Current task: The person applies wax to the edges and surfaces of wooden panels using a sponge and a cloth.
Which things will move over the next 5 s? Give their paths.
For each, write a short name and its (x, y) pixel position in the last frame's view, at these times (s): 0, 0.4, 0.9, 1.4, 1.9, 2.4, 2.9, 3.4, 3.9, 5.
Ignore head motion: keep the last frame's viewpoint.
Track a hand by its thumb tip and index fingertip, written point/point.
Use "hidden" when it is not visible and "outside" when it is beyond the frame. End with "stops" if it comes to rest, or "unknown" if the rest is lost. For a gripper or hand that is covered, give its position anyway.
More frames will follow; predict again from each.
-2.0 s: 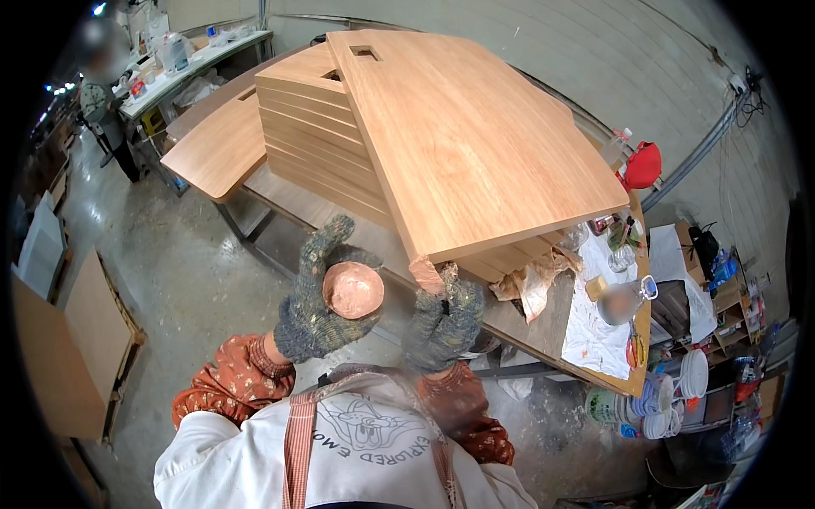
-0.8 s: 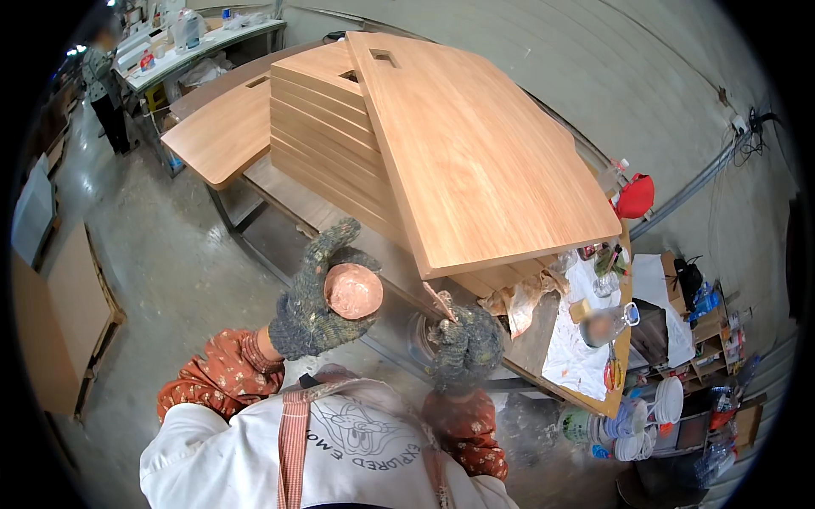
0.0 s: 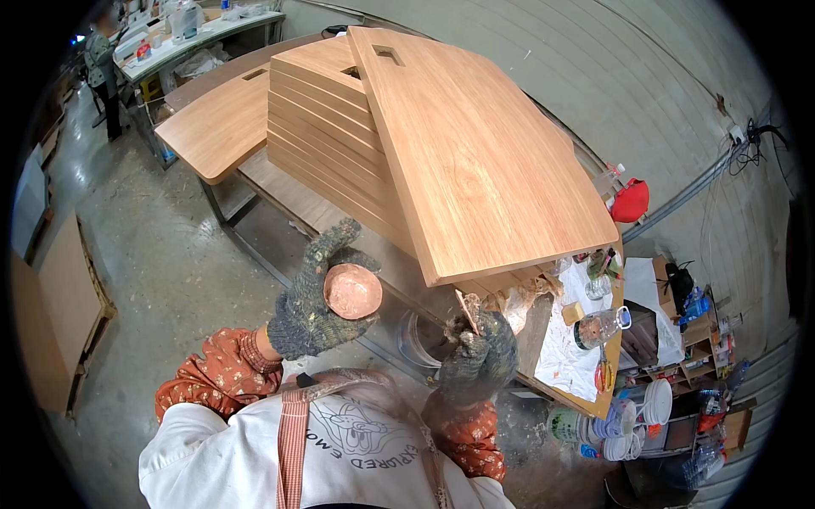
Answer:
small cup of pink wax: (352, 291) (360, 319) (365, 325) (451, 363) (499, 366) (557, 328) (608, 276) (596, 284) (612, 270) (612, 270)
wax-coated flat scraper: (466, 309) (386, 327) (417, 329) (473, 365) (511, 370) (580, 348) (654, 355) (636, 292) (634, 297) hidden
clear plastic dome cover: (556, 257) (556, 257) (556, 257) (556, 257) (556, 257) (556, 257) (556, 257) (556, 257) (541, 250) (581, 286)
left hand: (369, 321)/(341, 235) (361, 326)/(362, 268) (361, 345)/(359, 284) (443, 387)/(447, 327) (488, 392)/(492, 329) (537, 361)/(545, 301) (602, 294)/(601, 259) (586, 298)/(589, 267) (552, 261)/(558, 234) (594, 293)/(604, 266)
right hand: (471, 329)/(463, 312) (415, 352)/(411, 334) (428, 363)/(431, 345) (476, 392)/(484, 378) (524, 385)/(528, 378) (585, 365)/(592, 357) (655, 373)/(660, 360) (644, 306)/(646, 297) (644, 309)/(642, 302) (634, 301)/(639, 294)

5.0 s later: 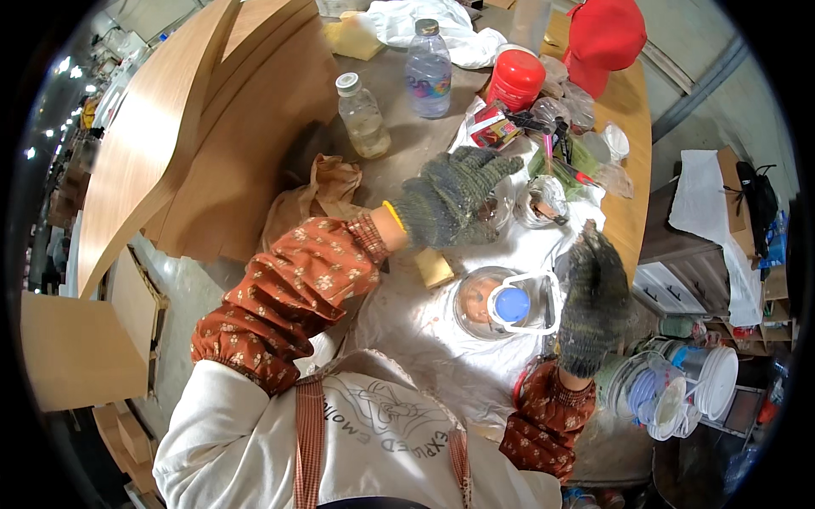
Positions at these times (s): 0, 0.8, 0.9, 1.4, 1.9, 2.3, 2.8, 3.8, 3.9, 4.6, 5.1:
yellow sponge block: (434, 267) (457, 202) (451, 200) (474, 191) (417, 248) (399, 256) (426, 228) (380, 273) (374, 269) (360, 272) (355, 283)
clear plastic dome cover: (492, 204) (490, 169) stops
left hand: (495, 221)/(512, 165) (352, 207)/(343, 182) (338, 208)/(330, 184) (269, 229)/(255, 225) (298, 215)/(278, 209) (318, 194)/(315, 182) (319, 197)/(318, 175) (326, 194)/(336, 187) (329, 198)/(336, 193) (330, 211)/(336, 202) (329, 215)/(335, 209)
right hand: (574, 252)/(595, 234) (456, 213)/(460, 177) (448, 209)/(454, 172) (456, 196)/(483, 180) (406, 274)/(439, 227) (412, 273)/(395, 228) (420, 242)/(414, 208) (352, 274)/(393, 276) (354, 269)/(386, 273) (343, 269)/(367, 281) (337, 278)/(351, 287)

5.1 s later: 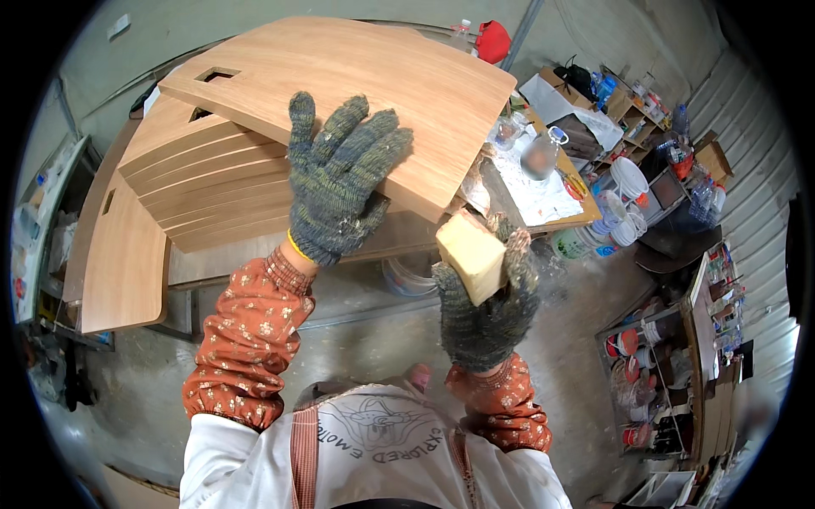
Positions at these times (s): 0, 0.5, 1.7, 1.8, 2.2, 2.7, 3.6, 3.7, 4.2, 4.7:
yellow sponge block: (471, 255) (479, 264) (465, 266) (479, 267) (469, 267) (467, 276) (466, 274) (460, 275) (463, 278) (479, 290)
left hand: (375, 189)/(409, 138) (393, 196)/(416, 148) (380, 202)/(410, 157) (378, 198)/(406, 157) (395, 200)/(400, 157) (375, 210)/(417, 167) (379, 216)/(420, 178) (381, 217)/(422, 178) (402, 217)/(420, 180) (406, 225)/(422, 184)
right hand: (434, 270)/(496, 229) (465, 279)/(491, 248) (437, 279)/(505, 243) (438, 279)/(505, 243) (434, 286)/(502, 245) (431, 294)/(508, 248) (470, 298)/(481, 265) (458, 292)/(476, 259) (456, 297)/(474, 267) (470, 307)/(492, 275)

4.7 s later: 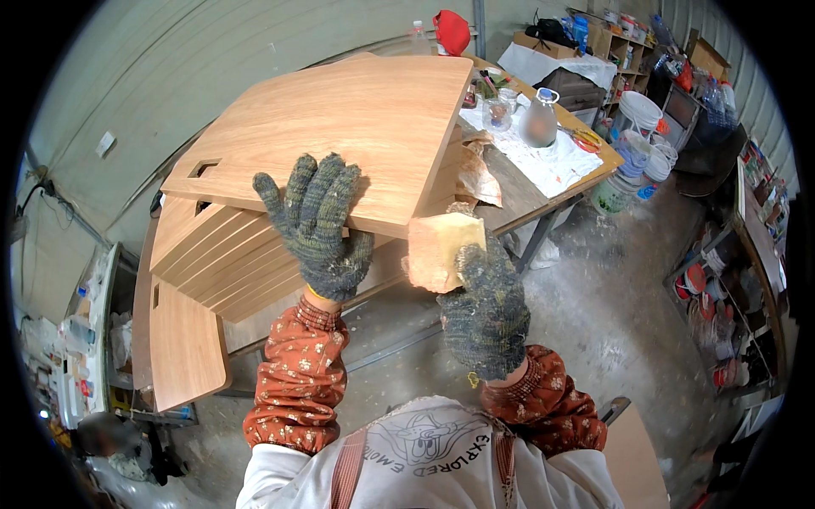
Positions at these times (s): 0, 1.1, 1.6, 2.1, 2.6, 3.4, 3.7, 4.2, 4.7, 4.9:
yellow sponge block: (446, 251) (435, 237) (425, 254) (480, 239) (526, 216) (558, 196) (552, 194) (544, 187) (590, 192) (612, 202)
left hand: (361, 212)/(354, 171) (359, 211)/(346, 170) (360, 210)/(344, 173) (384, 233)/(347, 184) (378, 225)/(345, 191) (344, 210)/(326, 192) (335, 208)/(315, 187) (310, 196)/(290, 180) (485, 225)/(450, 192) (480, 170)/(433, 152)
right hand: (440, 270)/(457, 233) (426, 257)/(461, 204) (408, 278)/(442, 223) (464, 258)/(511, 205) (516, 231)/(552, 192) (558, 208)/(579, 176) (553, 203)/(575, 174) (543, 195)/(562, 166) (590, 190)/(607, 168) (609, 202)/(626, 179)

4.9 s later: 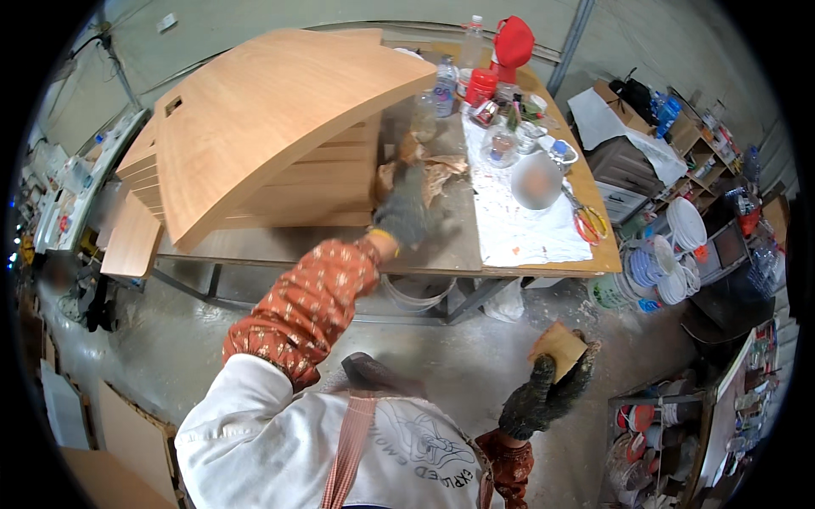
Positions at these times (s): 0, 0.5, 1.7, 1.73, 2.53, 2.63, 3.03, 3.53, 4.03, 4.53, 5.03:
wax-coated flat scraper: hidden hidden (524, 137) (525, 135) (500, 167) (504, 162) (485, 174) (302, 239) (263, 243) (255, 245) (258, 253)
yellow sponge block: (558, 349) (517, 246) (501, 169) stops
stained tan cloth: (430, 172) (422, 185) (407, 196) (409, 193) (410, 189) (415, 187) (427, 170) (407, 192) stops
left hand: (452, 216)/(416, 168) (411, 194)/(407, 186) (395, 218)/(393, 202) (396, 215)/(395, 198) (425, 201)/(401, 200) (434, 198)/(405, 179) (439, 208)/(410, 172) (276, 283)/(269, 263) (172, 211)/(159, 192) (190, 168)/(193, 144) (199, 171)/(195, 150)
right hand: (545, 357)/(588, 341) (511, 249)/(534, 223) (526, 135)/(534, 136) (529, 134)/(536, 134) (512, 180)/(492, 177) (508, 189)/(487, 189) (493, 211)/(471, 208) (300, 268)/(286, 256) (254, 269)/(255, 258) (249, 269)/(257, 251) (254, 277)/(256, 261)

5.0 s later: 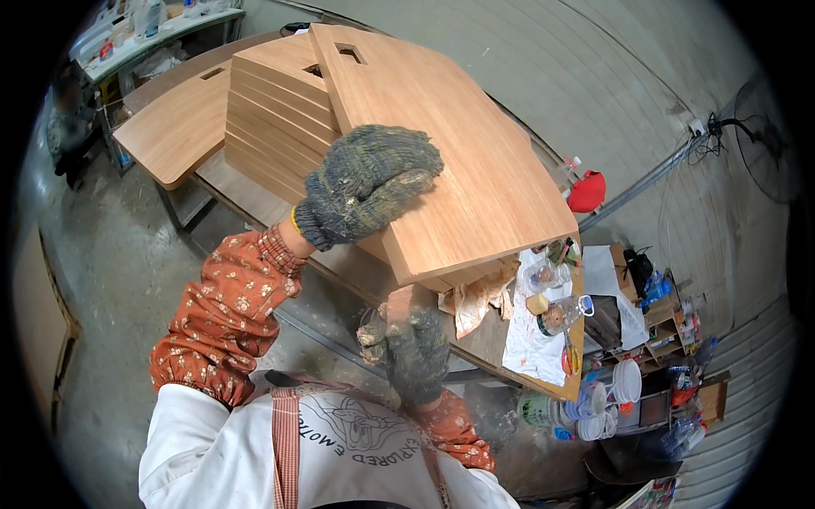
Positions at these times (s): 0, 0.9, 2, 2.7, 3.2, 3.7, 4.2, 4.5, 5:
wax-coated flat scraper: (401, 303) (398, 286) (388, 292) (407, 304) (420, 311) (431, 318) (435, 321) stops
left hand: (413, 192)/(431, 173) (407, 190)/(425, 167) (403, 180)/(424, 162) (392, 287)/(421, 246) (381, 295)/(424, 239) (368, 248)/(407, 243) (360, 253)/(399, 254) (342, 242)/(381, 244) (358, 256)/(399, 252)
right hand: (390, 324)/(388, 306) (394, 299)/(380, 299) (391, 314)/(387, 303) (408, 324)/(398, 319) (421, 326)/(408, 324) (431, 334)/(419, 330) (433, 337)/(421, 331) stops

